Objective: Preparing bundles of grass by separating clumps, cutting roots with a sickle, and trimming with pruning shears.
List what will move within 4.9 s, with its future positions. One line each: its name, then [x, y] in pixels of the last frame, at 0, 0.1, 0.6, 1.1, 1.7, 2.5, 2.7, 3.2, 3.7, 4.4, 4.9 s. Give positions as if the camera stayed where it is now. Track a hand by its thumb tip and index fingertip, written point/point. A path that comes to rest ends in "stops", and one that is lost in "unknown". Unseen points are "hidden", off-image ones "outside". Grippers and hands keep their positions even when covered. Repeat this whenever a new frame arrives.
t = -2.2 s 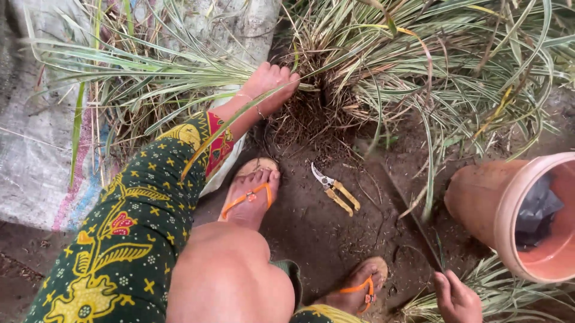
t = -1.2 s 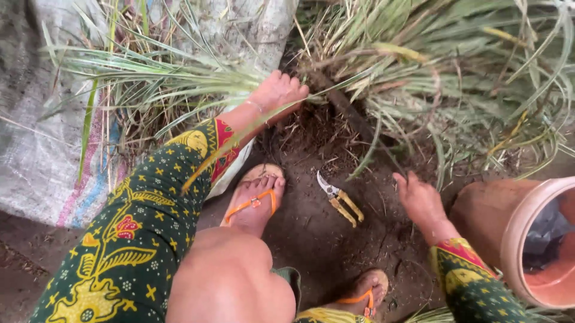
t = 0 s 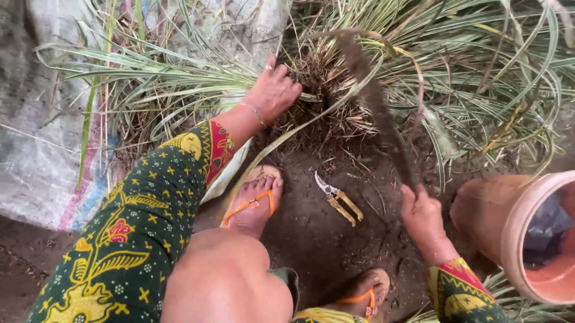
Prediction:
long dark sickle blade: [379, 112] [358, 138] [361, 145] [399, 112] [370, 142] [388, 137] [363, 141] [361, 146] [364, 152] [379, 141] [406, 117]
small bunch of striped grass: [198, 79] [198, 80] [193, 84] [199, 80] [194, 85] [189, 92] [185, 89] [187, 92] [188, 92] [192, 88] [191, 118]
left hand: [281, 100]/[289, 94] [281, 101]/[288, 96] [277, 102]/[288, 95] [279, 102]/[287, 95] [273, 102]/[285, 97] [276, 105]/[282, 100] [276, 105]/[281, 101] [280, 104]/[283, 101] [276, 103]/[280, 101] [301, 107]/[292, 104] [294, 103]/[289, 110]
right hand: [403, 191]/[415, 186] [391, 195]/[405, 193] [402, 200]/[413, 203] [427, 201]/[433, 204] [411, 194]/[425, 212] [434, 209]/[444, 214] [409, 200]/[421, 197] [402, 206]/[416, 201] [401, 210]/[413, 207] [425, 191]/[447, 201] [462, 181]/[489, 193]

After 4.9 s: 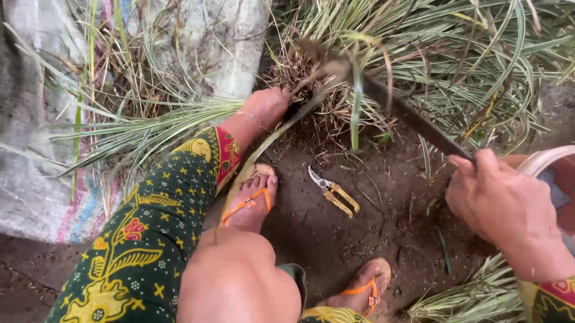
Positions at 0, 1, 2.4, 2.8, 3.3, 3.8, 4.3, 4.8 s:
long dark sickle blade: [395, 108] [369, 128] [368, 135] [370, 141] [367, 129] [363, 137] [356, 143] [377, 136]
left hand: [285, 101]/[280, 108] [282, 105]/[281, 101] [281, 103]/[280, 101] [278, 105]/[279, 101] [286, 102]/[280, 105] [278, 110]/[276, 107] [275, 107]/[275, 105] [269, 110]/[275, 107]
right hand: [453, 165]/[479, 176] [406, 197]/[422, 207] [400, 195]/[417, 205] [399, 194]/[417, 204] [397, 193]/[412, 199] [392, 196]/[405, 201] [390, 193]/[401, 199] [408, 202]/[423, 205]

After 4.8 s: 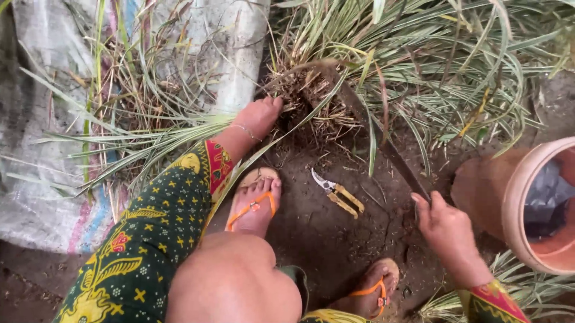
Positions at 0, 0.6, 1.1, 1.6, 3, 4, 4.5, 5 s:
long dark sickle blade: [377, 135] [349, 149] [356, 127] [355, 144] [362, 149] [358, 135] [356, 156] [347, 160]
right hand: [412, 200]/[427, 203] [392, 201]/[399, 194] [393, 191]/[411, 187] [386, 190]/[397, 206] [394, 199]/[404, 198] [397, 197]/[410, 193] [393, 208]/[405, 216] [374, 211]/[386, 212]

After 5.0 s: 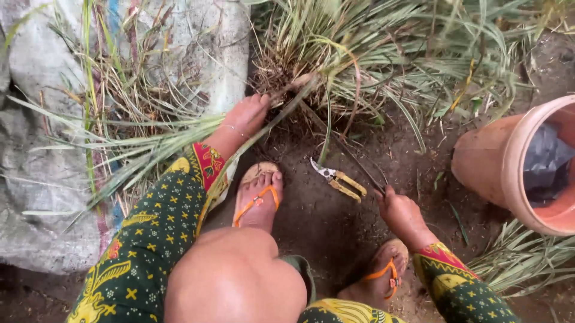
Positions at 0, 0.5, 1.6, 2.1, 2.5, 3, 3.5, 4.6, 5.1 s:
long dark sickle blade: [343, 149] [342, 147] [342, 146] [383, 170] [369, 165] [370, 169] hidden hidden [372, 171]
yellow-handled pruning shears: [338, 179] [338, 179] [338, 179] [338, 179] [338, 179] [334, 178] [316, 112] [314, 126] [324, 188]
small bunch of striped grass: [172, 140] [171, 139] [172, 156] [176, 139] [178, 139] [175, 144] [172, 147] [167, 147] [168, 140]
left hand: [264, 109]/[263, 104] [262, 111]/[263, 105] [264, 115]/[267, 109] [299, 94]/[277, 112] [287, 96]/[274, 113] [286, 109]/[269, 105] [269, 114]/[266, 109] [263, 113]/[264, 106] [266, 110]/[263, 102]
right hand: [374, 197]/[387, 197] [374, 193]/[385, 195] [386, 213]/[392, 216] [403, 224]/[414, 231] [380, 209]/[398, 204] [337, 197]/[345, 172] [314, 129]/[322, 121] [304, 121]/[313, 122] [372, 202]/[385, 192]

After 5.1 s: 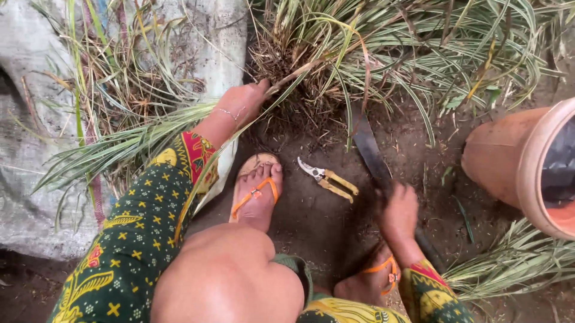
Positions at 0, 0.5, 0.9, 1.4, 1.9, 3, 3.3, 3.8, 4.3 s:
long dark sickle blade: [376, 163] [383, 169] [399, 190] [341, 117] [352, 102] [349, 131] [364, 107] [348, 122] [363, 101]
small bunch of striped grass: [162, 128] [157, 131] [153, 139] [159, 149] stops
left hand: [265, 97]/[262, 89] [269, 96]/[263, 89] [260, 101]/[257, 101] [255, 108]/[256, 106] [257, 108]/[254, 103] [249, 113]/[254, 108] stops
right hand: [375, 196]/[388, 185] [411, 223]/[423, 222] [425, 249]/[427, 256] [390, 189]/[400, 197] [398, 175]/[412, 174] [391, 178]/[407, 179] [412, 179]/[425, 182] [397, 178]/[415, 187] [411, 188]/[423, 193]

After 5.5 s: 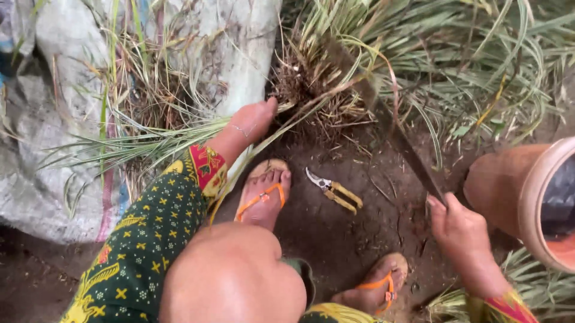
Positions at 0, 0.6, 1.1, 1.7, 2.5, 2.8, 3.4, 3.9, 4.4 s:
long dark sickle blade: [388, 124] [377, 132] [364, 130] [360, 117] [354, 146] [352, 153] [354, 147] [351, 144] [347, 148]
right hand: [427, 206]/[437, 210] [410, 200]/[421, 207] [400, 198]/[413, 195] [398, 194]/[412, 187] [395, 199]/[406, 206] [391, 200]/[403, 202] [391, 197]/[406, 198] [390, 197]/[404, 193] [381, 196]/[388, 217]

